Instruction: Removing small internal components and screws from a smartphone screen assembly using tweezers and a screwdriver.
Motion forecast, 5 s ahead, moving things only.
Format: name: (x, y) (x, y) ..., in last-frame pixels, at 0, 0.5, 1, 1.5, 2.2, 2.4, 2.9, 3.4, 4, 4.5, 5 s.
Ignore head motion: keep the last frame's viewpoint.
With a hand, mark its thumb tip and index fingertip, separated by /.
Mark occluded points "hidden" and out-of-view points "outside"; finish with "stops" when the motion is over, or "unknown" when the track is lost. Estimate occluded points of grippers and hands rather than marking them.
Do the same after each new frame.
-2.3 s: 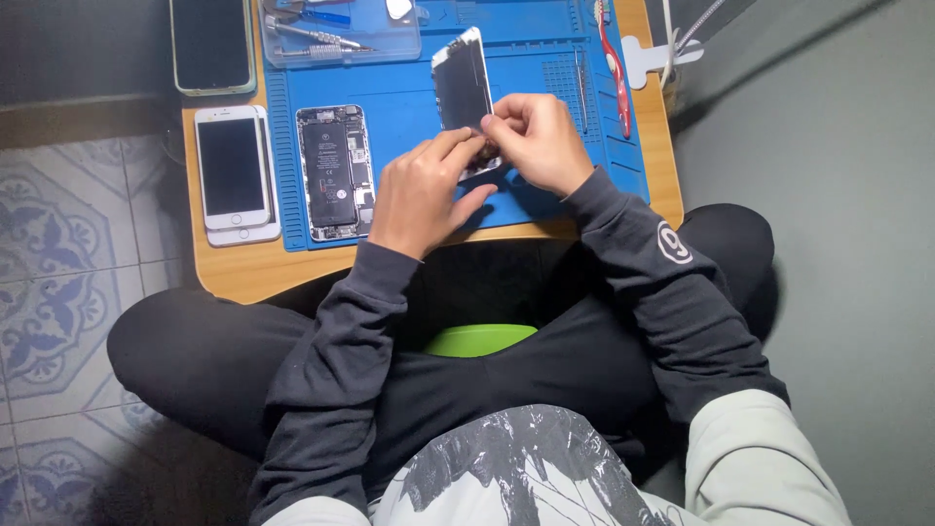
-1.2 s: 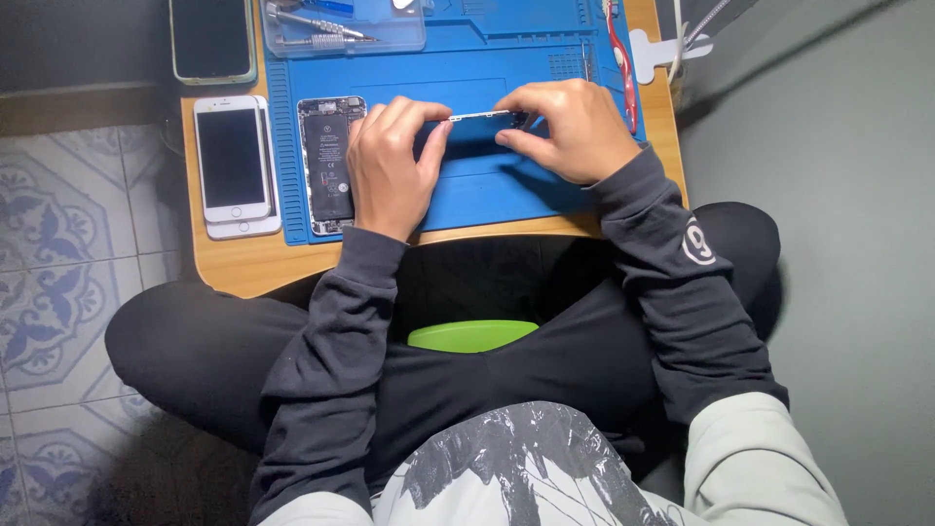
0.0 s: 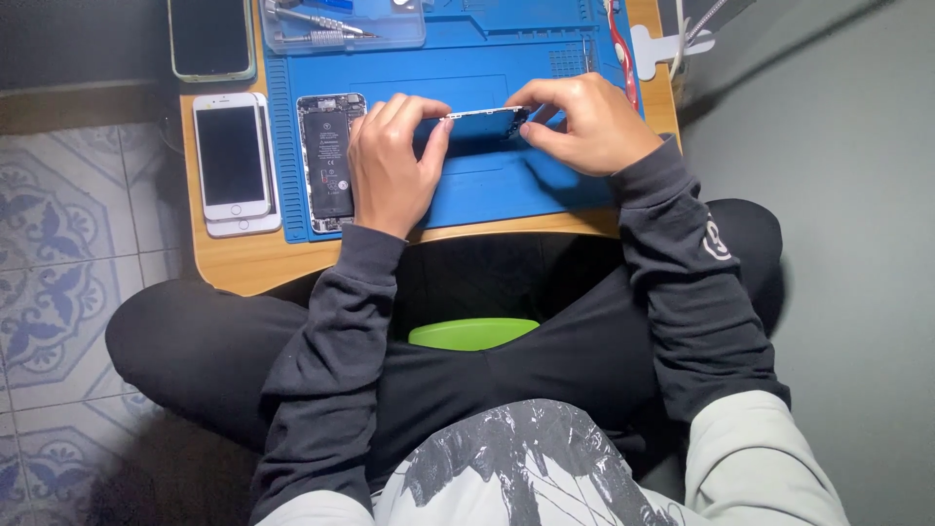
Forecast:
white smartphone screen assembly: (456, 117) (458, 119) (459, 122) (458, 124) (457, 127) (463, 126) (449, 125) (446, 120) (441, 122) stops
blue-handled screwdriver: (321, 3) (321, 3) (321, 3) (321, 3) outside (547, 25) (543, 61) (533, 63) (530, 76) (526, 78) (518, 85)
left hand: (446, 119)/(446, 120) (449, 121)/(444, 121) (456, 124)/(446, 125) (451, 130)/(442, 128) (465, 127)/(454, 124) (466, 123)/(451, 124) (453, 122)/(441, 126) (495, 117)/(488, 111) (498, 114)/(488, 117) stops
right hand: (522, 127)/(508, 113) (527, 126)/(516, 115) (508, 139)/(500, 93) (369, 0)/(387, 15) outside (535, 25)/(555, 18) (530, 64)/(543, 46) (522, 76)/(538, 29) (510, 99)/(542, 42) (507, 100)/(538, 45) (504, 103)/(530, 55)

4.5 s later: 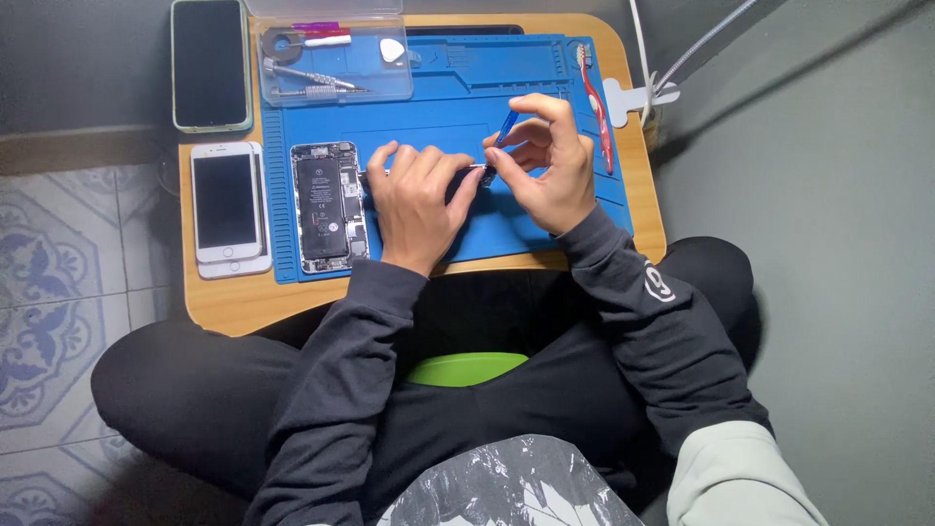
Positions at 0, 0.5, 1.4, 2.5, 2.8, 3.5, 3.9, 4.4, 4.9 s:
right hand: (486, 152)/(513, 106) (484, 154)/(505, 114) (480, 146)/(479, 133) (503, 140)/(488, 117) (503, 136)/(492, 115) (498, 135)/(492, 108) (494, 140)/(489, 111) (494, 143)/(493, 101) (493, 144)/(493, 104)

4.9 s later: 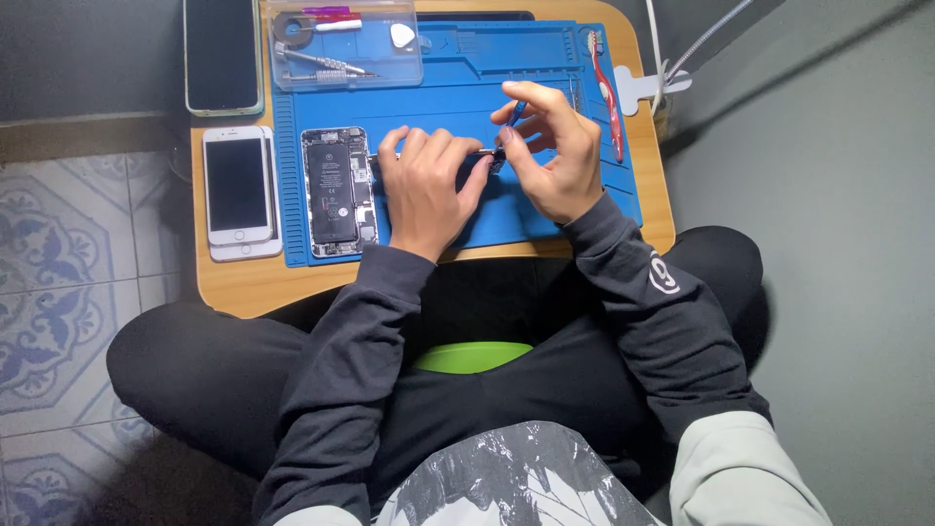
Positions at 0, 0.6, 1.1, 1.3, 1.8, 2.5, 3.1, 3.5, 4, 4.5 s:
blue-handled screwdriver: (511, 123) (550, 99) (552, 96) (550, 96) (530, 115) (510, 131) (533, 100) (474, 80) (332, 41) (324, 40)
left hand: (487, 153)/(476, 152) (453, 158)/(463, 109) (459, 190)/(458, 151) (455, 193)/(453, 162) (478, 172)/(474, 158) (480, 177)/(483, 174) (469, 169)/(472, 173) (469, 169)/(467, 173) (456, 162)/(454, 164) (458, 161)/(452, 164)
right hand: (504, 127)/(506, 86) (543, 101)/(564, 62) (547, 96)/(568, 55) (546, 95)/(565, 56) (522, 116)/(539, 72) (500, 134)/(514, 96) (537, 97)/(544, 89) (478, 79)/(480, 76) (346, 43)/(339, 37) (386, 42)/(386, 43)

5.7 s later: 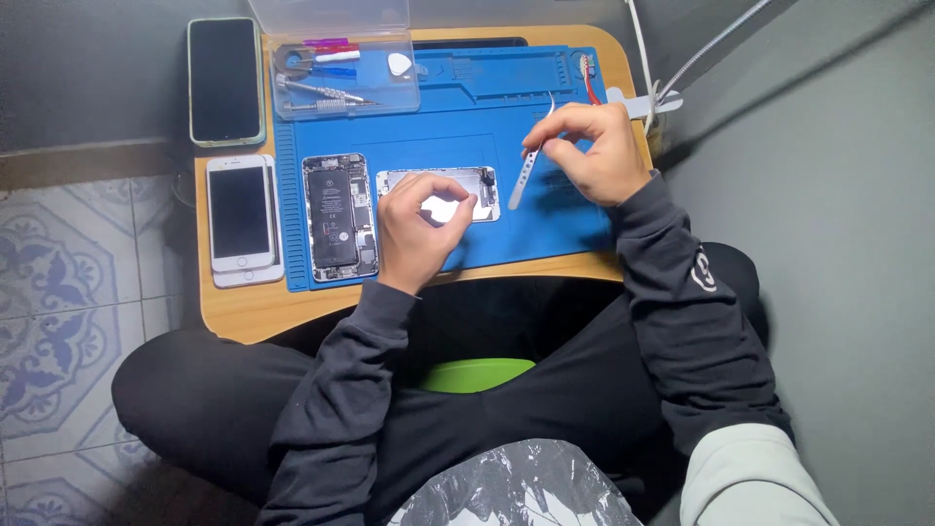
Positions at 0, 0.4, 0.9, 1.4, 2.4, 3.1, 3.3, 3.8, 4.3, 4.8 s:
curved metal tweezers: (530, 156) (548, 130) (522, 149) (518, 152) (585, 70) (569, 74) (569, 73) (568, 74) (583, 68) (593, 99)
left hand: (470, 194)/(466, 197) (468, 190)/(467, 195) (469, 190)/(469, 194) (471, 192)/(471, 196) (454, 201)/(443, 178) (460, 214)/(445, 187) (459, 213)/(446, 187) (459, 215)/(445, 186) (459, 213)/(435, 174) (460, 216)/(422, 169)
right hand: (548, 140)/(528, 143) (521, 142)/(514, 139) (501, 156)/(495, 165) (497, 156)/(493, 168) (566, 68)/(561, 82) (552, 78)/(564, 95) (552, 77)/(565, 96) (551, 79)/(562, 94) (566, 68)/(569, 85) (592, 99)/(578, 90)

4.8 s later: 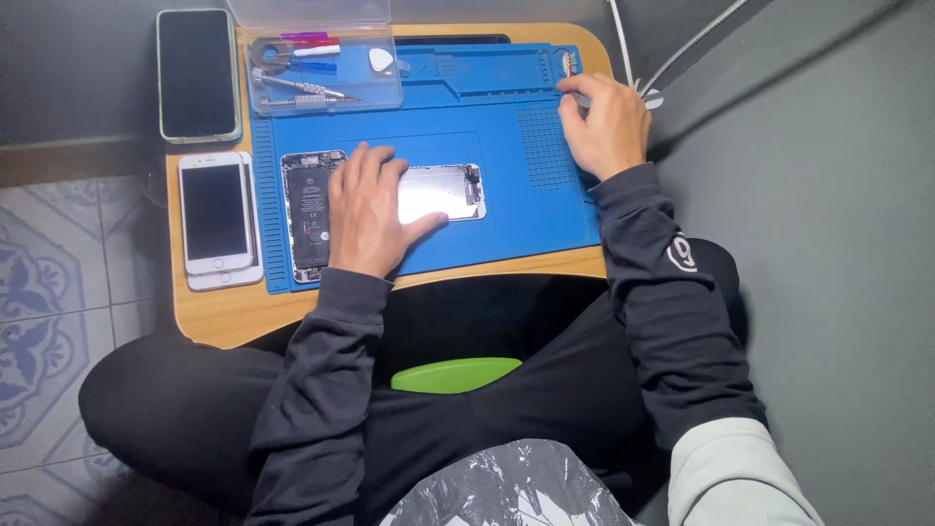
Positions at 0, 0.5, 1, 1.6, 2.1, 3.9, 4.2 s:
white smartphone screen assembly: (422, 193) (422, 193) (416, 194) (429, 174) (432, 181) (403, 183) (426, 181)
curved metal tweezers: (574, 96) (559, 118) (546, 125) (539, 134) stops
left hand: (443, 214)/(404, 167) (444, 216)/(403, 167) (444, 219)/(401, 168) (432, 185)/(419, 172) (437, 180)/(422, 180) (413, 185)/(413, 186) (418, 180)/(416, 179)
right hand: (573, 96)/(559, 87) (565, 122)/(555, 100) (540, 128)/(545, 105) (459, 173)/(455, 179) (457, 178)/(449, 181) (328, 69)/(341, 65) unknown

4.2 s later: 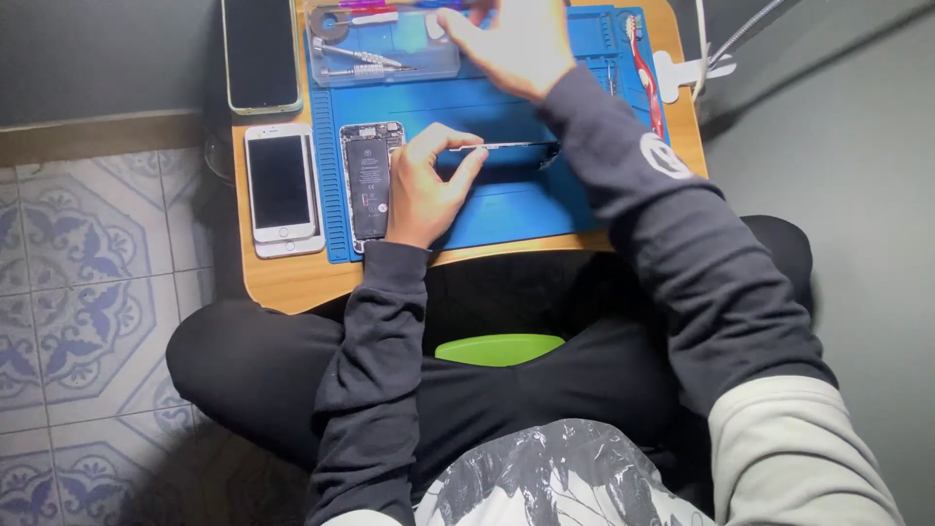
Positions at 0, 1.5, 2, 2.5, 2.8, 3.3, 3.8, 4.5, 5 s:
white smartphone screen assembly: (491, 149) (495, 148) (486, 145) (481, 144) (480, 145) (480, 146) (481, 146) (471, 149) (471, 150)
blue-handled screwdriver: hidden (557, 91) (538, 90) (506, 108) (510, 111) (512, 109) (514, 107) (491, 115) (490, 117)
left hand: (481, 148)/(479, 148) (482, 146)/(471, 154) (481, 146)/(460, 156) (479, 146)/(460, 152) (481, 147)/(453, 153) (481, 148)/(462, 153) (486, 146)/(456, 157) stops

